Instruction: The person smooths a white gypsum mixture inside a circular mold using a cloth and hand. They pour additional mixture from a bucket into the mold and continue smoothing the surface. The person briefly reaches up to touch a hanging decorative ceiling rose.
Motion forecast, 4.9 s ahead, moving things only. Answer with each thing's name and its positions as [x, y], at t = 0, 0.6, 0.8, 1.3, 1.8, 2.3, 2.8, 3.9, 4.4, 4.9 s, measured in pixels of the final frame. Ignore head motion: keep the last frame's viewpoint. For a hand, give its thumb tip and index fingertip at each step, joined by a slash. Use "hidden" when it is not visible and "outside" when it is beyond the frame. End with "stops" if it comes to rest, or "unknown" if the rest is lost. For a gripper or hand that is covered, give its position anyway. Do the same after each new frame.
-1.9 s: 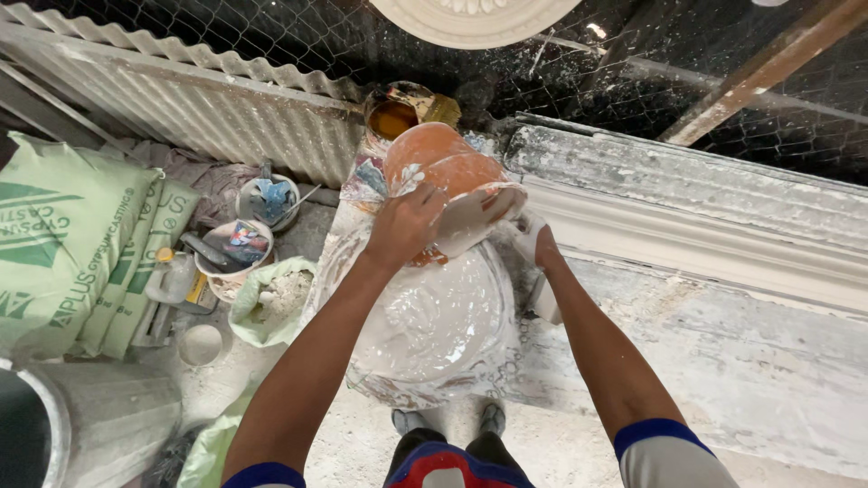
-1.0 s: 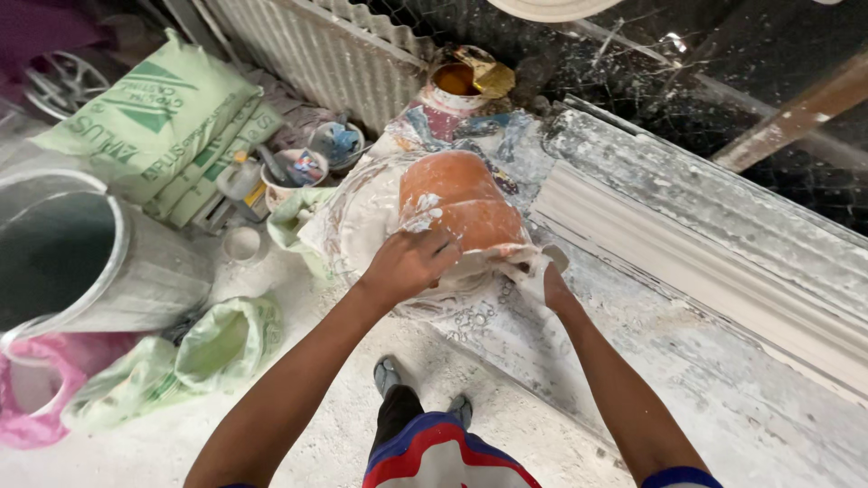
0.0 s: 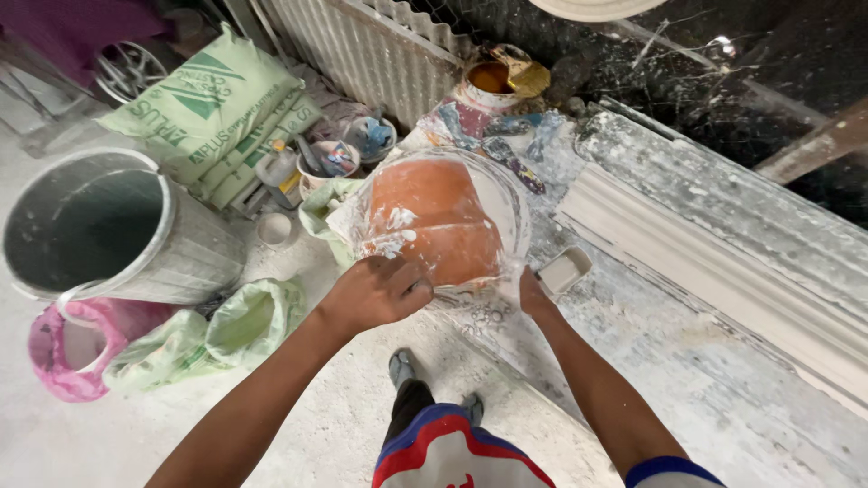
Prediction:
orange plastic bucket: [434, 222] [503, 179] [478, 152] [429, 131] [418, 159] [409, 126] [430, 94] [273, 107] [338, 89] [410, 94]
left hand: [414, 292]/[416, 293] [478, 235]/[483, 235] [455, 207]/[458, 206] [412, 187]/[409, 168] [384, 152]/[385, 143] [390, 148]/[385, 147] [435, 170]/[431, 165] [248, 152]/[245, 172] [322, 133]/[313, 145] [406, 148]/[402, 150]
right hand: [489, 284]/[490, 268] [535, 245]/[536, 241] [513, 222]/[509, 214] [488, 199]/[489, 192] [401, 154]/[397, 148] [439, 156]/[439, 156] [422, 181]/[421, 187] [464, 177]/[457, 181] [486, 212]/[487, 214] [490, 178]/[487, 172]

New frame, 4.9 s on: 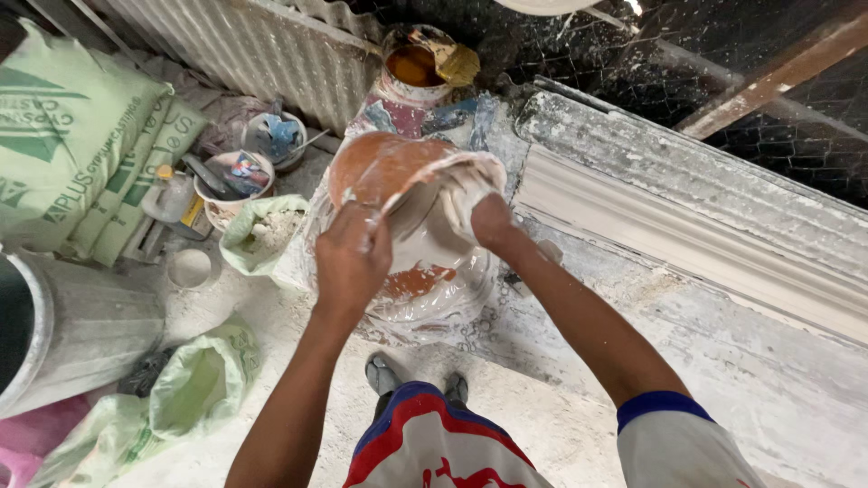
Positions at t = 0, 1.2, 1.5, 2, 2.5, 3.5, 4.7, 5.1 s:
orange plastic bucket: [414, 206] [252, 166] [280, 164] [645, 241] [753, 363] [682, 339] stops
flat maroon scraper: [401, 119] [401, 119] [401, 119] [401, 119] [401, 119] [401, 119] [309, 117] [255, 199]
left hand: [380, 217]/[377, 222] [181, 204]/[180, 218] [204, 210]/[202, 228] [546, 225]/[535, 226] [681, 336]/[662, 337] [350, 157]/[343, 148] [298, 152]/[288, 139] [260, 235]/[226, 200]
right hand: [455, 199]/[450, 191] [415, 208]/[404, 219] [439, 219]/[433, 229] [680, 388]/[662, 377] outside/[815, 476] [516, 272]/[508, 269] [491, 264]/[485, 258] [475, 260]/[471, 254]

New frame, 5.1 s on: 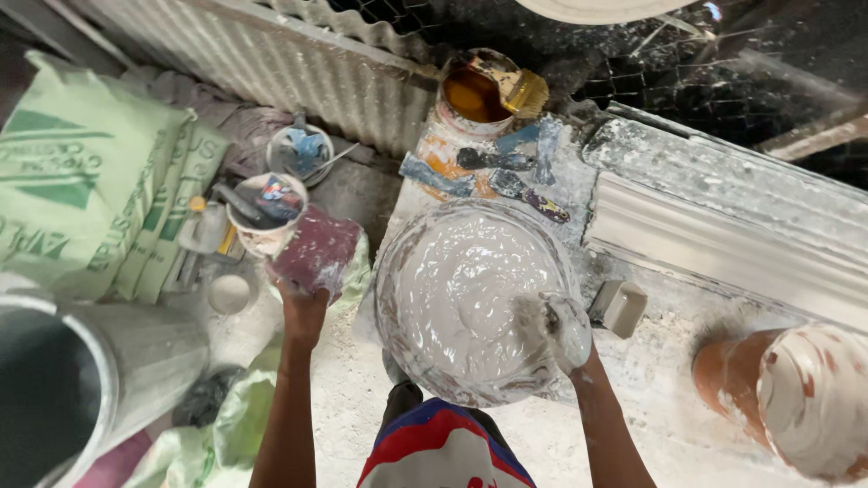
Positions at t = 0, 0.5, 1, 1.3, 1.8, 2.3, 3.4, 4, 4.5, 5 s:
flat maroon scraper: [316, 252] [348, 301] [301, 332] [345, 355] [319, 330] [353, 334] [421, 207] [501, 212] [549, 266] [556, 310]
left hand: [325, 291]/[286, 254] [352, 312]/[343, 280] [315, 355]/[305, 345] [372, 370]/[355, 358] [336, 347]/[336, 341] [369, 342]/[368, 333] [442, 232]/[420, 219] [510, 239]/[496, 225] [552, 286]/[545, 278] [549, 339]/[557, 311]
right hand: [554, 303]/[547, 294] [577, 314]/[567, 310] [581, 330]/[573, 329] [571, 324]/[565, 322] [563, 321]/[558, 315] [578, 340]/[575, 340] [596, 327]/[583, 322] [599, 322]/[589, 316] [579, 320]/[588, 297] [604, 317]/[584, 297]

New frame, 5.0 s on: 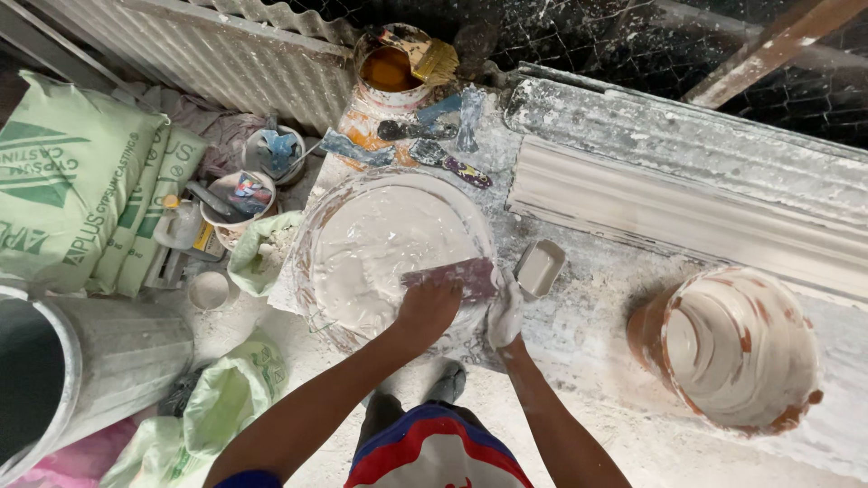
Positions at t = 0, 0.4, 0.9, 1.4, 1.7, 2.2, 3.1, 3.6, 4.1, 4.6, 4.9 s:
flat maroon scraper: [456, 279] [433, 314] [422, 295] [418, 324] [394, 332] [326, 266] [329, 305] [308, 288] [330, 311] [327, 307] [389, 364]
left hand: [444, 306]/[454, 279] [414, 335]/[431, 312] [399, 311]/[422, 288] [392, 341]/[418, 328] [362, 349]/[390, 336] [297, 295]/[313, 274] [307, 331]/[318, 312] [285, 312]/[300, 286] [334, 344]/[327, 314] [331, 345]/[325, 310] [380, 392]/[385, 363]
right hand: [516, 286]/[507, 271] [517, 285]/[503, 267] [499, 315]/[480, 318] [507, 334]/[483, 319] [513, 306]/[492, 297] [485, 323]/[475, 318] [437, 355]/[431, 358] [423, 371]/[415, 370] [460, 336]/[451, 337] [442, 346]/[436, 349] [443, 361]/[435, 369]

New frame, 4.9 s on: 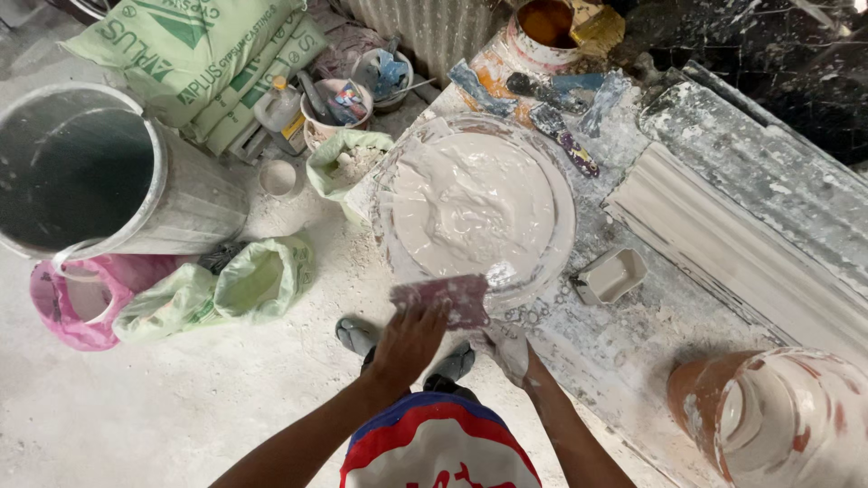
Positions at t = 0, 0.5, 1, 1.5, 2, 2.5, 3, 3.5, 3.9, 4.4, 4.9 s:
flat maroon scraper: [443, 301] [400, 211] [361, 199] [362, 161] [372, 149] [392, 151] [373, 141] [336, 107] [344, 102] [404, 150] [394, 181]
left hand: [423, 322]/[441, 297] [387, 250]/[388, 222] [350, 234]/[350, 209] [344, 196]/[351, 173] [347, 189]/[355, 166] [366, 192]/[376, 168] [349, 177]/[359, 156] [313, 137]/[322, 116] [326, 119]/[337, 104] [374, 152]/[397, 147] [364, 188]/[391, 178]
right hand: [487, 323]/[475, 327] [521, 283]/[517, 270] [484, 244]/[486, 245] [429, 228]/[438, 197] [443, 249]/[467, 214] [457, 271]/[482, 241] [458, 249]/[449, 220] [407, 185]/[422, 161] [440, 159]/[453, 160] [469, 220]/[473, 224] [492, 254]/[497, 254]

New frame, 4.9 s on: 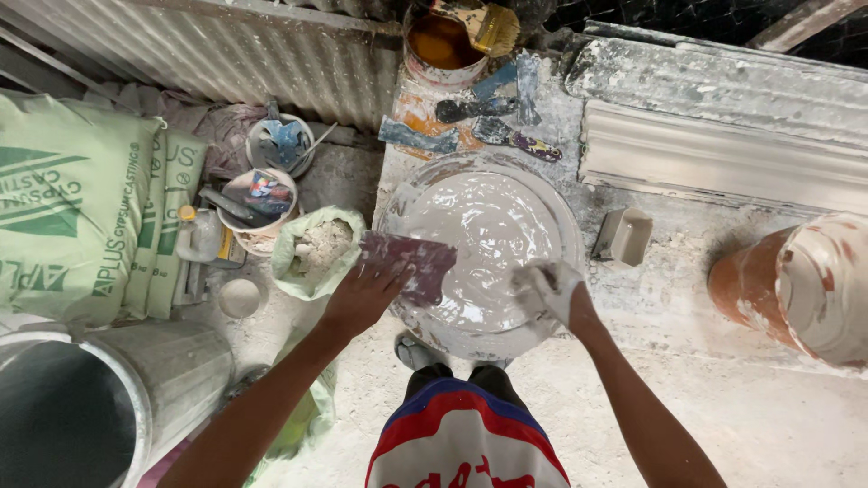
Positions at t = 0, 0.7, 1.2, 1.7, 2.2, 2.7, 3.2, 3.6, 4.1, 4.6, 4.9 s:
flat maroon scraper: [411, 267] [418, 229] [418, 244] [405, 274] [420, 271] [433, 288] [430, 279] [481, 314] [457, 306] [426, 271] [448, 312]
left hand: [387, 290]/[407, 266] [391, 254]/[417, 231] [382, 262]/[413, 247] [382, 297]/[401, 275] [394, 302]/[408, 278] [435, 323]/[434, 291] [432, 314]/[432, 283] [477, 342]/[479, 316] [440, 341]/[464, 310] [414, 314]/[424, 277] [441, 341]/[453, 316]
right hand: [537, 278]/[536, 273] [566, 282]/[561, 285] [557, 280]/[554, 278] [556, 281]/[551, 277] [552, 276]/[549, 271] [568, 274]/[563, 272] [582, 267]/[587, 273] [576, 267]/[576, 284] [561, 300]/[557, 310] [545, 324]/[541, 338] [573, 291]/[564, 305]

